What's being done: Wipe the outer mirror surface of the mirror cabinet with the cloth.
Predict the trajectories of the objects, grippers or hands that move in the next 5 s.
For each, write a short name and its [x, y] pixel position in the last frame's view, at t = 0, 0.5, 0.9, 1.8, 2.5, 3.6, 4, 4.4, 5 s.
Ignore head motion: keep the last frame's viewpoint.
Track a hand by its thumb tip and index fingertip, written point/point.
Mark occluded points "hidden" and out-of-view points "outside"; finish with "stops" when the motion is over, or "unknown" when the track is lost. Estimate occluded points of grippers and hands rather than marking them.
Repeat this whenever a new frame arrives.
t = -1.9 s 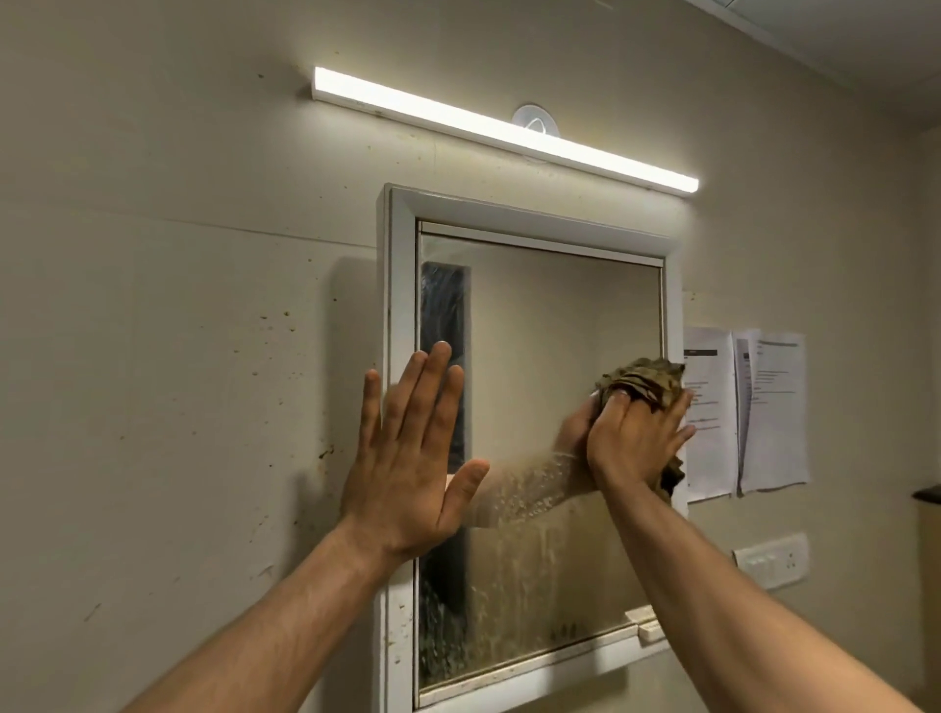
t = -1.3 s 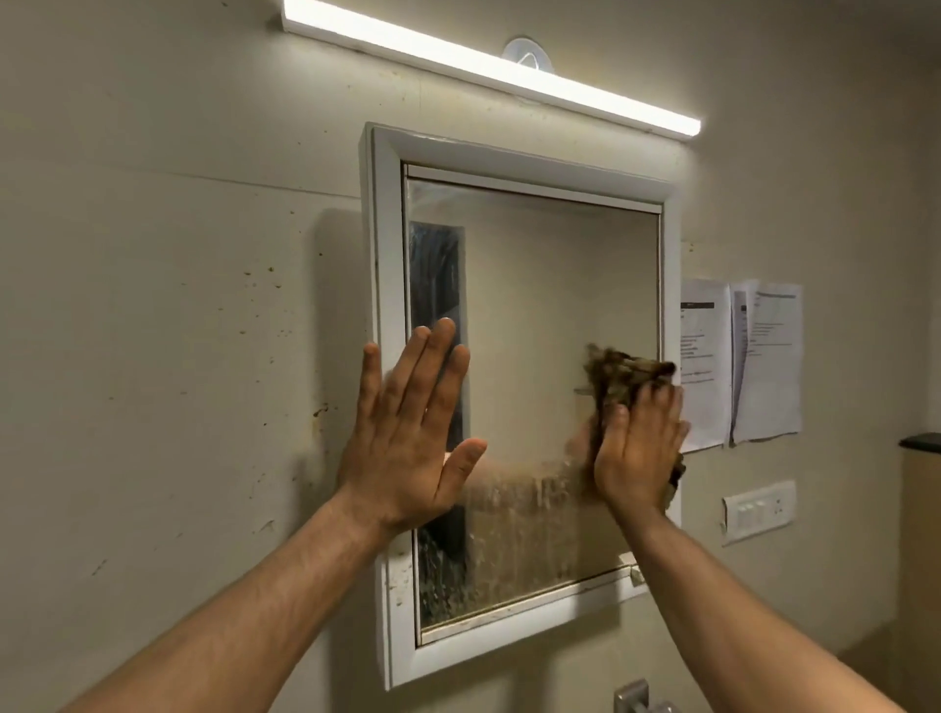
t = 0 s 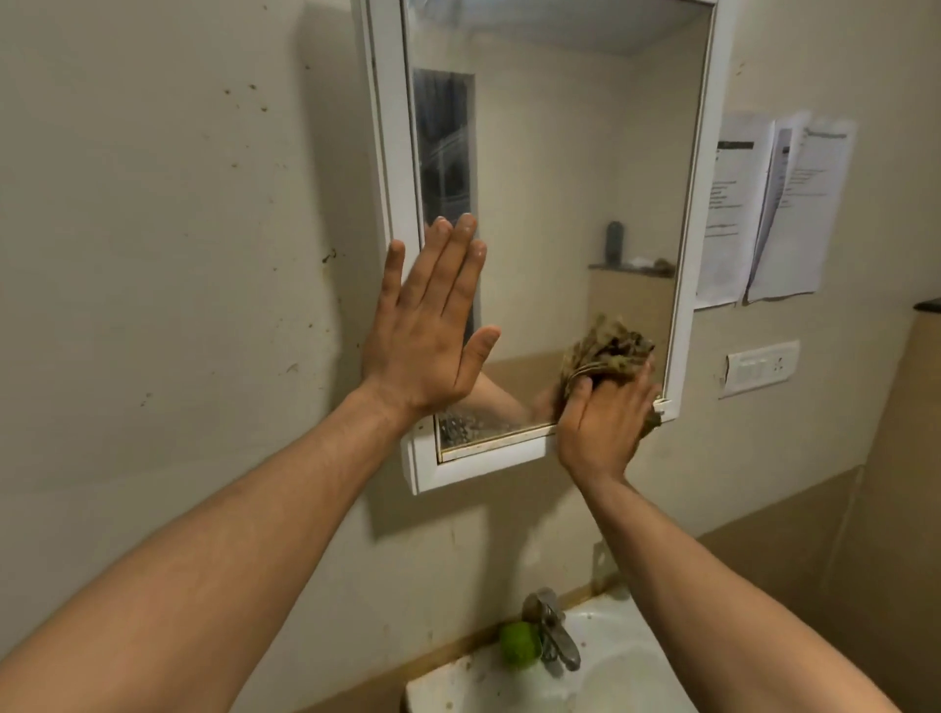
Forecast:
green and yellow checkered cloth: [612, 370] [466, 406] [453, 480] [527, 703] outside [580, 594] [548, 382] outside outside
left hand: [498, 317]/[477, 234] [455, 294]/[437, 211] [419, 379]/[387, 315] [525, 710]/[532, 710] [382, 661]/[404, 694] [562, 525]/[569, 525] [493, 362]/[470, 348] [410, 74]/[358, 13] [474, 87]/outside
right hand: [586, 378]/[609, 371] [402, 402]/[439, 332] [441, 506]/[445, 440] [528, 632]/[518, 678] [608, 660]/[586, 672] [540, 654]/[549, 577] [526, 403]/[553, 336] [397, 27]/outside [404, 39]/outside

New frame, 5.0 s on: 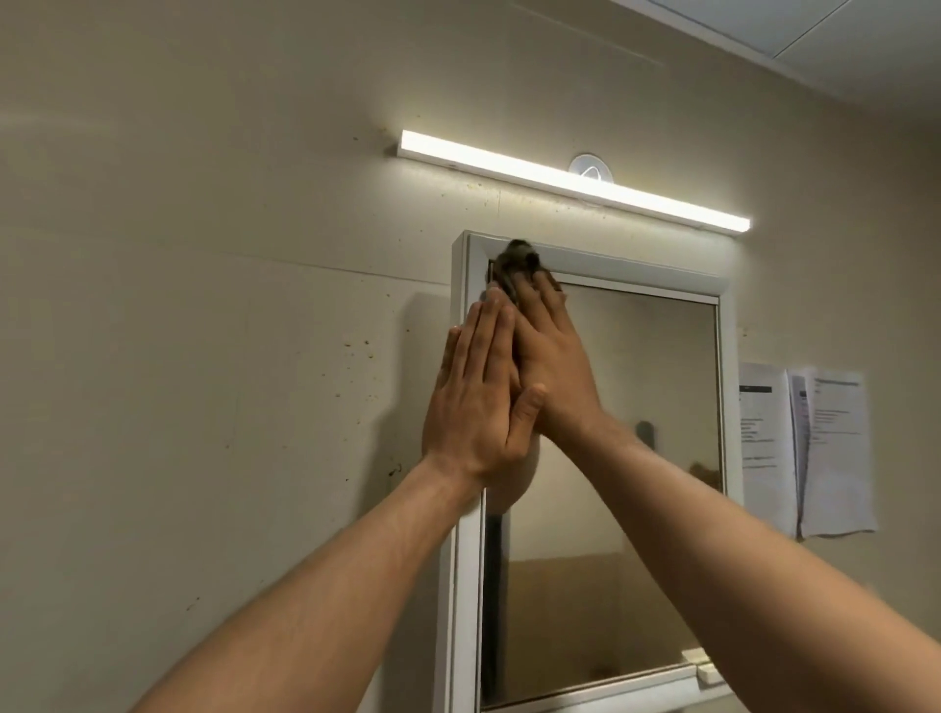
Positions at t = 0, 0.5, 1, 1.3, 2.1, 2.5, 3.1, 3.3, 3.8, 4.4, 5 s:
green and yellow checkered cloth: [520, 271] [690, 326] [615, 313] [631, 321] [506, 387] [720, 484] [729, 582] [655, 618] [498, 305] [499, 677] [481, 292]
left hand: [541, 372]/[503, 306] [543, 378]/[507, 312] [538, 388]/[505, 316] [544, 386]/[504, 318] [521, 454]/[487, 380] [527, 496]/[498, 418] [500, 535]/[475, 458] [498, 532]/[474, 456] [472, 533]/[440, 459] [478, 551]/[449, 479] [483, 397]/[439, 343]
right hand: [488, 332]/[497, 279] [666, 323]/[680, 320] [605, 338]/[603, 305] [606, 327]/[624, 307] [471, 453]/[482, 390] [700, 488]/[732, 472] [700, 582]/[730, 561] [629, 627]/[666, 595] [489, 339]/[495, 288] outside/[480, 680] [471, 323]/[472, 273]

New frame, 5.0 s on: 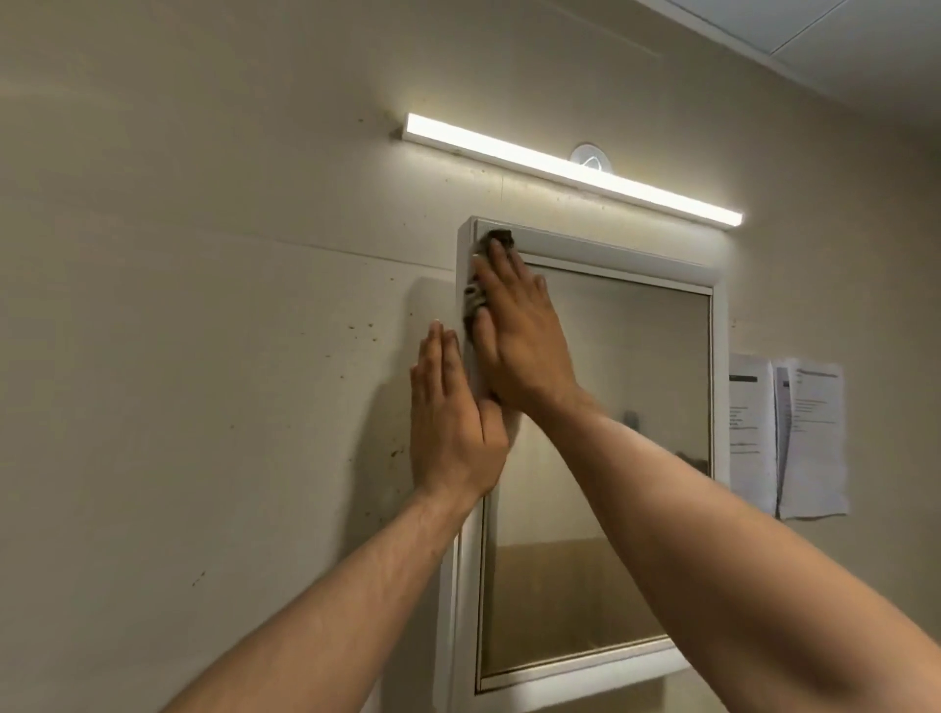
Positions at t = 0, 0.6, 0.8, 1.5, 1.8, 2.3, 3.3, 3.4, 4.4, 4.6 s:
green and yellow checkered cloth: [488, 276] [513, 289] [560, 312] [498, 599] [615, 466] [515, 545] [486, 445] [486, 489] [480, 676] [467, 673]
left hand: [489, 379]/[445, 326] [507, 394]/[463, 337] [521, 403]/[479, 337] [522, 419]/[477, 359] [533, 448]/[489, 380] [534, 526]/[498, 448] [489, 535]/[450, 463] [503, 549]/[464, 476] [432, 709]/[406, 620] outside/[373, 649]
right hand: [478, 307]/[479, 257] [496, 316]/[505, 275] [557, 332]/[569, 283] [489, 622]/[479, 561] [604, 484]/[613, 435] [475, 585]/[481, 521] [464, 496]/[481, 438] [467, 541]/[483, 481] outside/[476, 682] outside/[465, 653]

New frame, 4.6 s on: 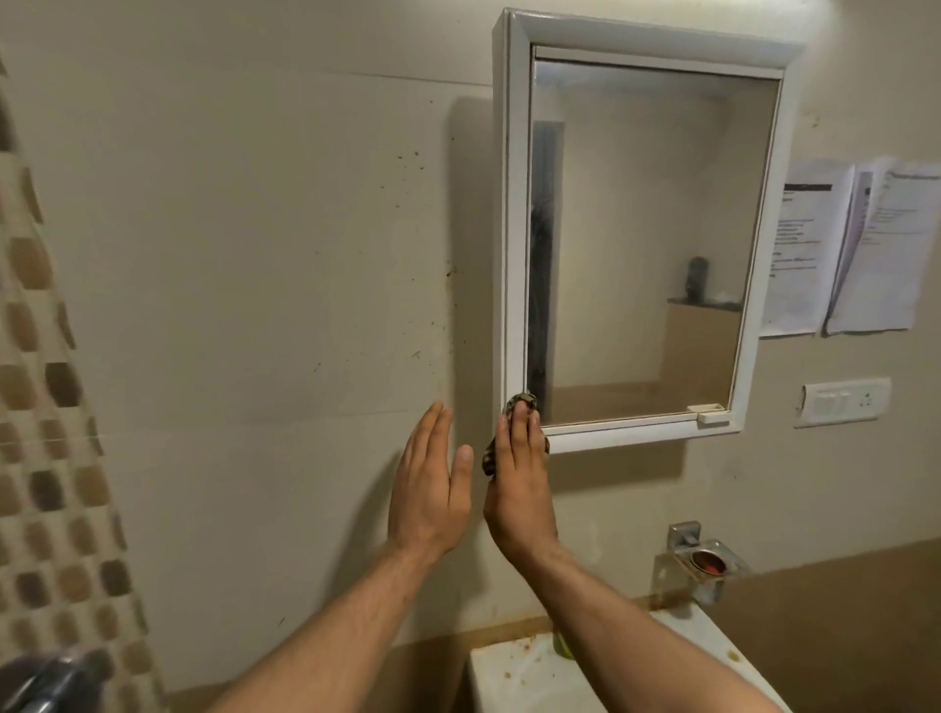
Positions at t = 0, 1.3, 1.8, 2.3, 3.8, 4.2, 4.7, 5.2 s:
green and yellow checkered cloth: [516, 426] hidden outside outside outside outside outside outside

